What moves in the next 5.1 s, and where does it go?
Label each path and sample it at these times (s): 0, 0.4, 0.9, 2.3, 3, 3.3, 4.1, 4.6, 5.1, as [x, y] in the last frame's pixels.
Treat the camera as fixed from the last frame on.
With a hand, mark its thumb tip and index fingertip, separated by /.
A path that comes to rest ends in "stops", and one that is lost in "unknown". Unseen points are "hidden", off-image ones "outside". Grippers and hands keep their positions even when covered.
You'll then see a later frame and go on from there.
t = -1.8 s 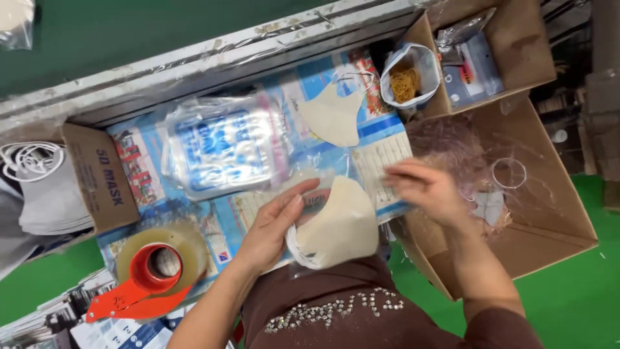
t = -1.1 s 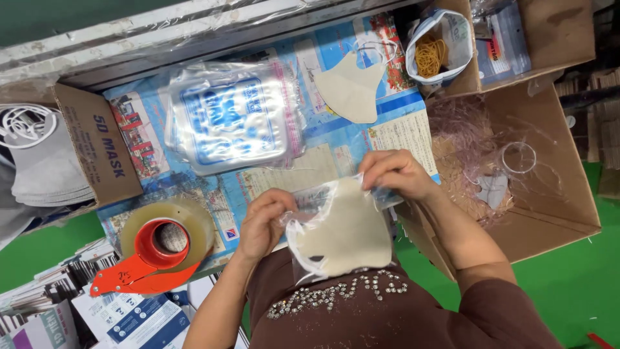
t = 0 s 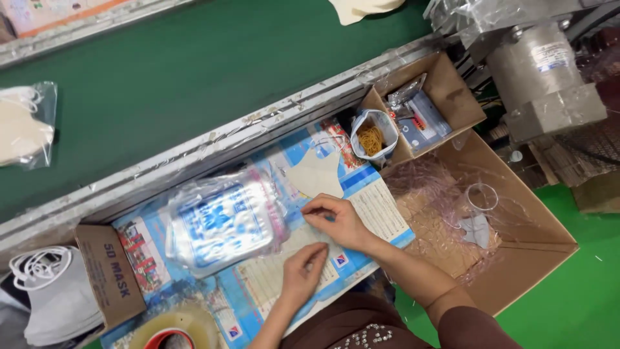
stack of cream masks: [366, 8] [366, 8] [366, 8] [336, 239] [295, 274] [298, 281] [302, 289] [273, 196] [281, 216]
left hand: [325, 254]/[324, 246] [326, 254]/[326, 248] [325, 253]/[324, 248] [251, 311]/[252, 249] [305, 289]/[296, 272] [309, 299]/[301, 279] [296, 282]/[294, 258] [243, 212]/[239, 209] [257, 245]/[256, 239]
right hand: [309, 219]/[304, 212] [284, 184]/[280, 165] [240, 106]/[238, 59] [305, 267]/[289, 238] [310, 276]/[300, 250] [307, 275]/[300, 256] [304, 275]/[293, 245] [276, 214]/[273, 192] [287, 230]/[278, 205]

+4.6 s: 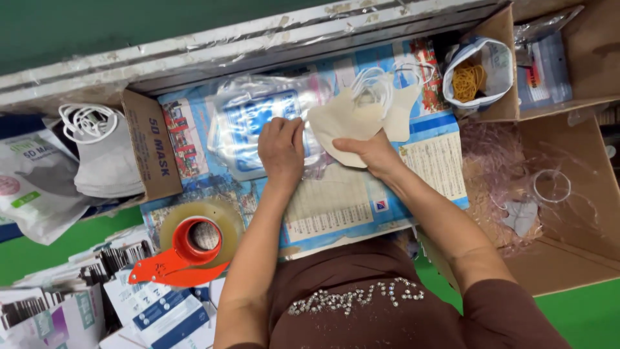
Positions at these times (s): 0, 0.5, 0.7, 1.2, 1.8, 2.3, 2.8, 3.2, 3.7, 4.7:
stack of cream masks: [347, 121] [355, 151] [357, 158] [349, 154] [372, 186] [349, 184] [358, 170] [359, 162] [366, 167] [333, 231]
clear plastic bag: [276, 131] [285, 140] [285, 139] [284, 144] [297, 173] [293, 180] [294, 156] [308, 149] [324, 166] [332, 231]
left hand: [304, 127]/[301, 122] [319, 174]/[319, 167] [298, 158]/[298, 152] [316, 173]/[316, 168] [326, 201]/[330, 138] [336, 161]/[310, 152] [322, 170]/[304, 154] [322, 164]/[314, 154] [327, 194]/[324, 179] [360, 219]/[353, 199]
right hand: [338, 141]/[341, 114] [350, 164]/[346, 133] [356, 164]/[356, 126] [344, 161]/[337, 140] [349, 195]/[353, 172] [348, 198]/[351, 174] [348, 179]/[351, 154] [352, 174]/[354, 156] [355, 178]/[362, 152] [350, 218]/[345, 209]

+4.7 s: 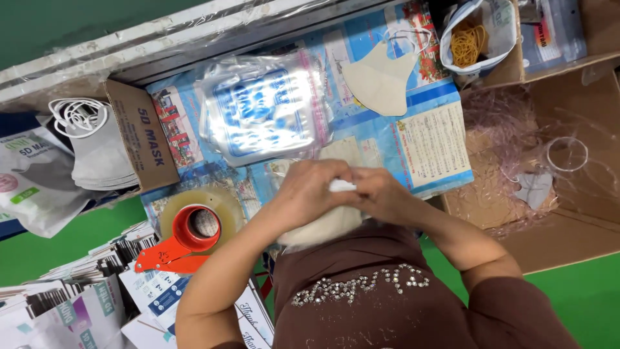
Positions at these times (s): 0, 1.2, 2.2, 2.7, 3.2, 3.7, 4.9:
stack of cream masks: [325, 215] [348, 206] [367, 227] [367, 191] outside outside hidden
clear plastic bag: [325, 215] [343, 201] [361, 222] [360, 190] outside outside hidden
stack of cream masks: hidden hidden hidden hidden outside outside [338, 215]
left hand: [354, 201]/[346, 181] [328, 190]/[321, 149] [304, 196]/[318, 190] [311, 195]/[309, 190] [193, 110]/[169, 93] [274, 161]/[270, 144] [332, 214]/[330, 184]
right hand: [346, 201]/[340, 192] [363, 144]/[365, 139] [396, 177]/[393, 174] [401, 141]/[404, 125] outside outside [347, 201]/[344, 172]

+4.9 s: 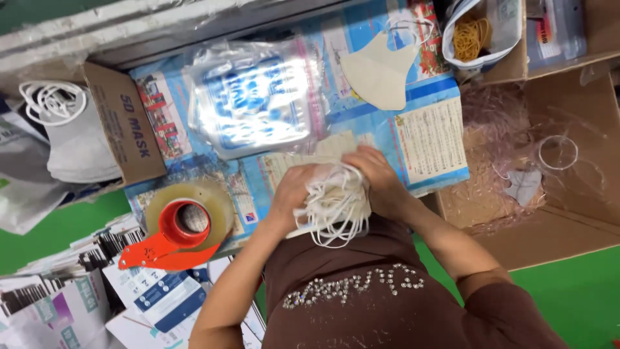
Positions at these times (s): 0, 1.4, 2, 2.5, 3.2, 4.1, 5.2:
stack of cream masks: [336, 201] [351, 80] [340, 124] [348, 191] [339, 192] [343, 250] [375, 234]
clear plastic bag: hidden [241, 108] [252, 132] [291, 206] [333, 188] [333, 214] [345, 194]
left hand: [329, 200]/[328, 169] [291, 100]/[281, 86] [306, 155]/[306, 148] [338, 198]/[320, 173] [350, 186]/[342, 162] [324, 182]/[318, 151] [311, 165]/[326, 142]
right hand: [345, 187]/[342, 156] [338, 100]/[339, 85] [338, 139]/[329, 118] [338, 203]/[331, 184] [344, 181]/[344, 168] [347, 172]/[347, 158] [483, 167]/[492, 158]

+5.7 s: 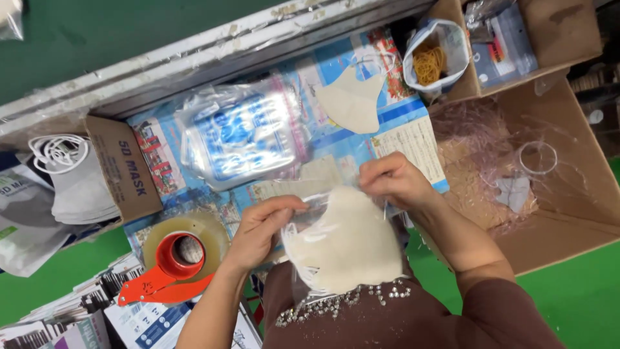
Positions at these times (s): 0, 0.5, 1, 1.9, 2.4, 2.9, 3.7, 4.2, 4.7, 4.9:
stack of cream masks: [346, 240] [339, 207] outside outside outside outside hidden hidden hidden hidden
clear plastic bag: [340, 237] [333, 208] outside outside outside outside hidden hidden hidden hidden
stack of cream masks: hidden hidden outside outside outside [282, 163] [308, 189] [306, 222] [309, 217] [308, 217]
left hand: [285, 212]/[300, 205] [291, 214]/[294, 208] [274, 154]/[278, 145] [348, 184]/[352, 177] [346, 184]/[350, 178] [284, 164]/[280, 145] [289, 226]/[296, 191] [305, 230]/[297, 200] [311, 229]/[305, 196] [312, 227]/[307, 206]
right hand: [370, 190]/[366, 187] [363, 163]/[365, 148] [343, 155]/[340, 147] [260, 29]/outside outside [310, 183]/[296, 147] [317, 213]/[320, 177] [318, 210]/[313, 189] [315, 214]/[310, 183] [314, 218]/[307, 190]

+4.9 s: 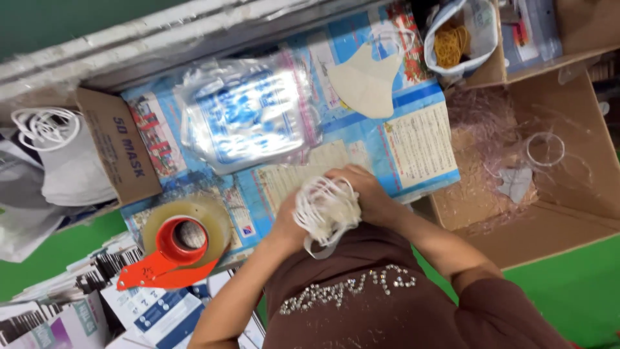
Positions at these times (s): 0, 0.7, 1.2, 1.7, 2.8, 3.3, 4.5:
stack of cream masks: [328, 208] [333, 92] [335, 141] [344, 187] [326, 196] [347, 219] [353, 231]
clear plastic bag: hidden [251, 113] [259, 144] [308, 201] [321, 192] [339, 209] [348, 225]
left hand: [330, 218]/[325, 196] [281, 105]/[278, 104] [301, 172]/[298, 167] [343, 214]/[345, 192] [320, 182]/[323, 174] [330, 189]/[318, 142] [298, 197]/[311, 191]
right hand: [333, 209]/[328, 180] [322, 119]/[321, 104] [327, 158]/[324, 131] [338, 208]/[327, 205] [346, 187]/[348, 180] [336, 157]/[329, 132] [375, 178]/[369, 173]

